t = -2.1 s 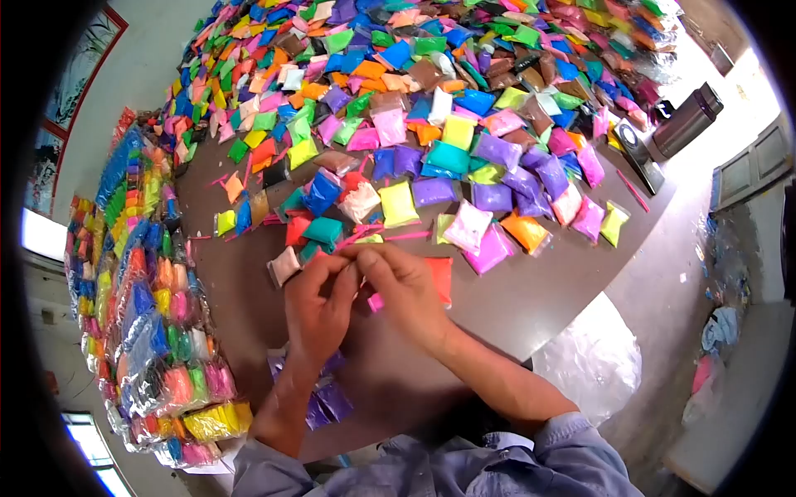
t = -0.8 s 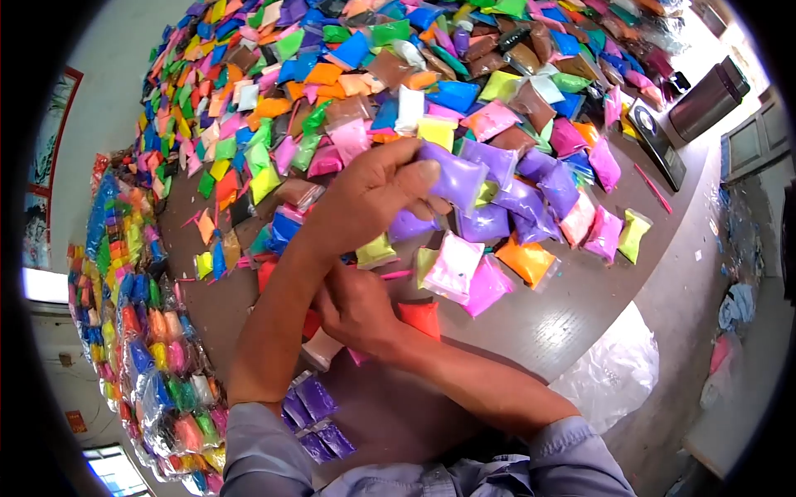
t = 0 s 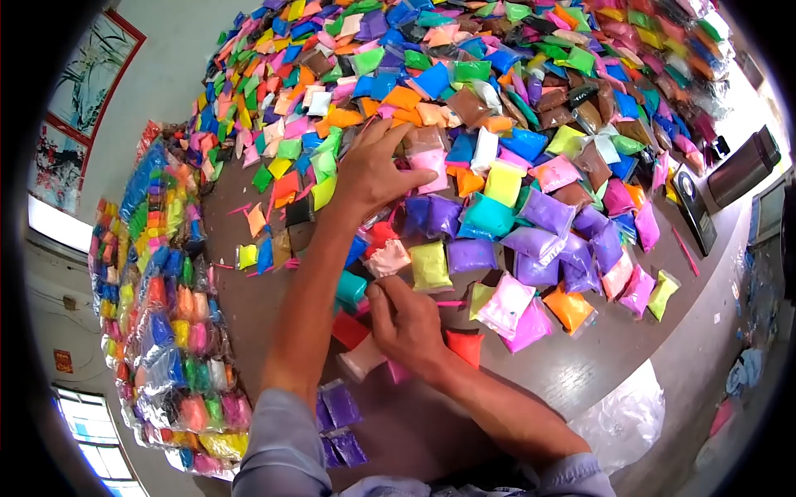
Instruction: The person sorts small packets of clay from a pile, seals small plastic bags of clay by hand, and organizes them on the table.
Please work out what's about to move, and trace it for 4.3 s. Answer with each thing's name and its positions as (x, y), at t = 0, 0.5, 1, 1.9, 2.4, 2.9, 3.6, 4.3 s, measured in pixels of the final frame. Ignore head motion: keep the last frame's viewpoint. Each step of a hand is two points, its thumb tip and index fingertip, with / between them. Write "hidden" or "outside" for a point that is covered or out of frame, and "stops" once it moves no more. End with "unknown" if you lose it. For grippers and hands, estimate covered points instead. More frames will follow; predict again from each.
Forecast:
light pink clay packet: (429, 169) (351, 135) (326, 144) hidden hidden hidden hidden hidden
left hand: (424, 175)/(405, 123) (359, 138)/(348, 132) (327, 145)/(329, 142) (425, 130)/(394, 80) (514, 62)/(509, 30) (585, 81)/(573, 46) (455, 135)/(455, 123) (431, 117)/(422, 106)
right hand: (373, 291)/(377, 294) (373, 290)/(374, 292) (370, 294)/(372, 293) (369, 294)/(371, 294) (363, 320)/(367, 301) (367, 319)/(366, 295) (372, 293)/(375, 293) (372, 292)/(378, 294)

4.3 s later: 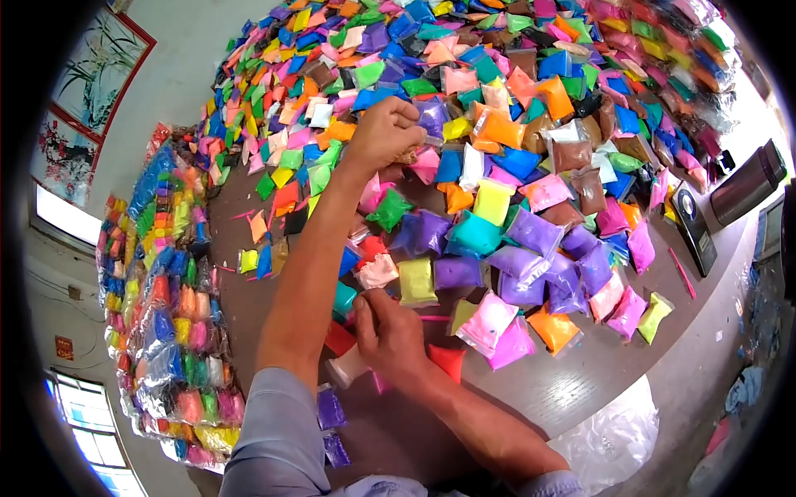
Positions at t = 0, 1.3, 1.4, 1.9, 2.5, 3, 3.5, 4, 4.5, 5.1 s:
purple clay packet: (430, 118) (334, 293) (319, 316) (453, 439) (586, 455) (613, 447) (592, 449) (566, 442) (524, 452) (525, 449)
pink plastic clay tool: hidden hidden hidden hidden hidden (595, 477) (578, 479) (489, 443) (502, 434) (504, 422)
red-orange clay packet: (446, 362) (446, 362) (446, 362) (446, 362) (421, 322) stops
left hand: (424, 134)/(416, 123) (294, 303)/(293, 302) (289, 326)/(281, 323) (380, 435)/(380, 435) (412, 384)/(415, 378) (534, 469)/(546, 460) (551, 492)/(556, 473) (465, 454)/(463, 447) (480, 444)/(480, 438) (490, 435)/(490, 434)
right hand: (358, 304)/(364, 306) (372, 278)/(361, 288) (384, 277)/(370, 283) (466, 424)/(457, 424) (609, 449)/(600, 457) (629, 449)/(617, 452) (604, 454)/(596, 459) (578, 447)/(580, 443) (540, 454)/(542, 445) (538, 452)/(538, 447)

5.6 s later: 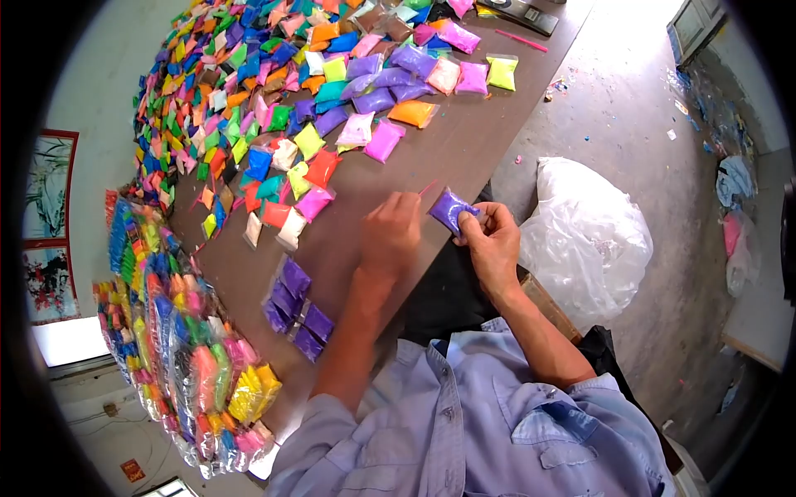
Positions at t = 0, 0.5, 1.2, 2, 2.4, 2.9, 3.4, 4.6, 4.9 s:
pink plastic clay tool: (427, 190) (428, 187) (465, 216) (435, 205) (437, 207) (448, 208) (449, 211) (446, 209) (445, 202)
left hand: (418, 204)/(416, 205) (422, 200)/(418, 202) (454, 228)/(445, 233) (423, 218)/(420, 219) (427, 224)/(425, 222) (436, 222)/(437, 215) (438, 221)/(438, 217) (437, 219)/(435, 219) (436, 209)/(433, 210)

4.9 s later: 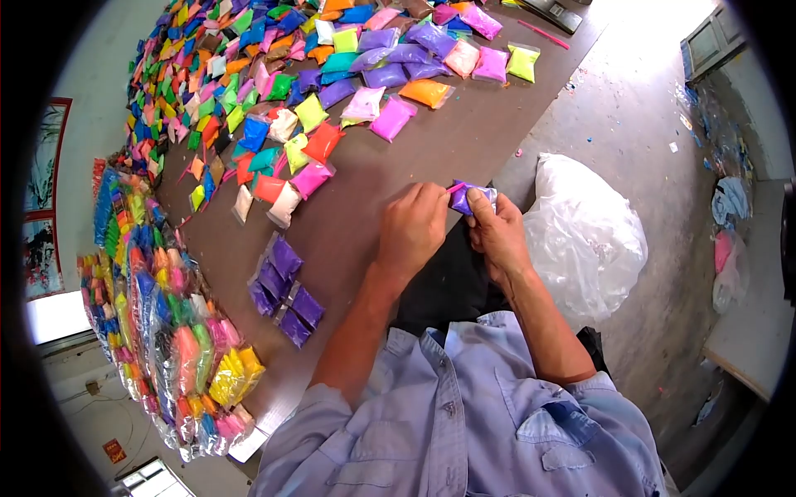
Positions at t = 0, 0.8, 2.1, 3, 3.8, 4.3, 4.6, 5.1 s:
purple clay packet: (468, 198) (469, 199) (480, 201) (444, 227) stops
pink plastic clay tool: (455, 189) (455, 196) (433, 180) (428, 200) (446, 213) (445, 207) (446, 215) (426, 201)
left hand: (445, 196)/(442, 196) (448, 202)/(439, 209) (426, 190)/(422, 191) (418, 209)/(412, 214) (434, 223)/(429, 223) (435, 211)/(432, 213) (435, 217)/(426, 222) (422, 211)/(415, 212)
right hand: (473, 190)/(472, 201) (472, 192)/(473, 203) (473, 204)/(481, 199) (459, 246)/(446, 228) (461, 246)/(452, 237) (458, 247)/(452, 237) stops

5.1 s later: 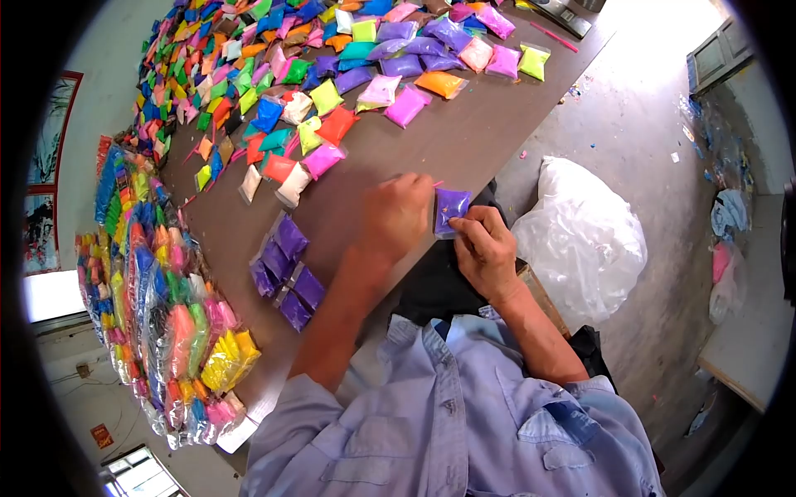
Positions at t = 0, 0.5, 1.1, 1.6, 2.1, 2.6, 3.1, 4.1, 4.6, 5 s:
purple clay packet: (450, 211) (447, 212) (447, 207) (460, 194) (457, 195) (453, 193) (450, 195) (452, 200) stops
pink plastic clay tool: (438, 184) (431, 195) (416, 194) (463, 202) (437, 188) (458, 199) (456, 204) (435, 186) (428, 185) (428, 185)
left hand: (433, 194)/(427, 194) (421, 202)/(418, 201) (413, 205)/(410, 203) (453, 215)/(451, 211) (435, 201)/(430, 206) (448, 213)/(442, 218) (441, 218)/(435, 224) (430, 198)/(426, 197) stops
right hand: (461, 234)/(457, 222) (452, 241)/(447, 226) (467, 216)/(468, 194) (471, 213)/(481, 199) (471, 197)/(467, 208) (470, 202)/(462, 213) (469, 202)/(460, 215) (467, 204)/(461, 218) stops

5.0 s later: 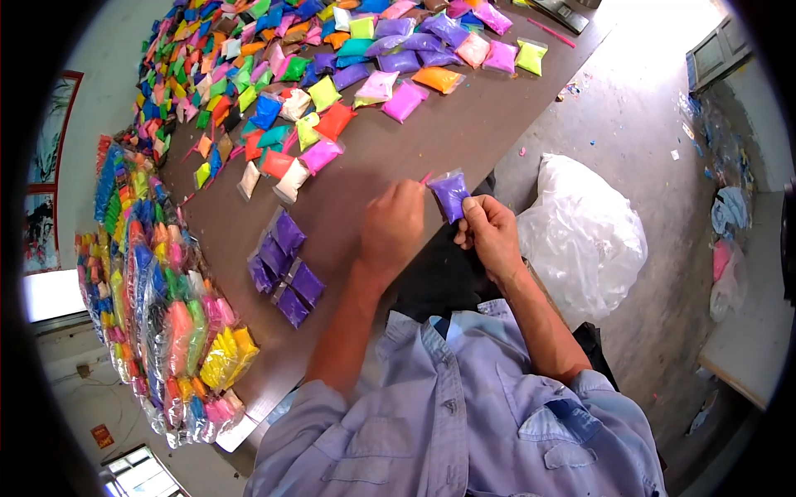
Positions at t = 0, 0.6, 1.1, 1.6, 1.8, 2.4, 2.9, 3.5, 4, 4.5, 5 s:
purple clay packet: (449, 195) (442, 195) (444, 197) (441, 195) (441, 196) (442, 197) (452, 198) (548, 175) (562, 179) (529, 224) (519, 242)
pink plastic clay tool: (425, 179) (437, 196) (435, 179) (442, 194) (442, 193) (431, 181) (454, 194) (420, 154) (405, 170) (507, 182) (333, 176)
left hand: (425, 191)/(418, 194) (430, 209)/(426, 206) (430, 189)/(425, 190) (436, 208)/(431, 207) (433, 204)/(428, 203) (425, 192)/(419, 196) (442, 199)/(438, 198) (419, 161)/(413, 168) (397, 176)/(392, 180) (502, 191)/(495, 193) (329, 181)/(327, 187)
right hand: (468, 197)/(463, 215) (452, 203)/(456, 186) (455, 198)/(453, 185) (455, 197)/(452, 184) (454, 197)/(452, 185) (458, 196)/(456, 180) (462, 213)/(468, 206) (563, 187)/(561, 179) (573, 190)/(571, 184) (538, 230)/(537, 229) (524, 247)/(528, 244)

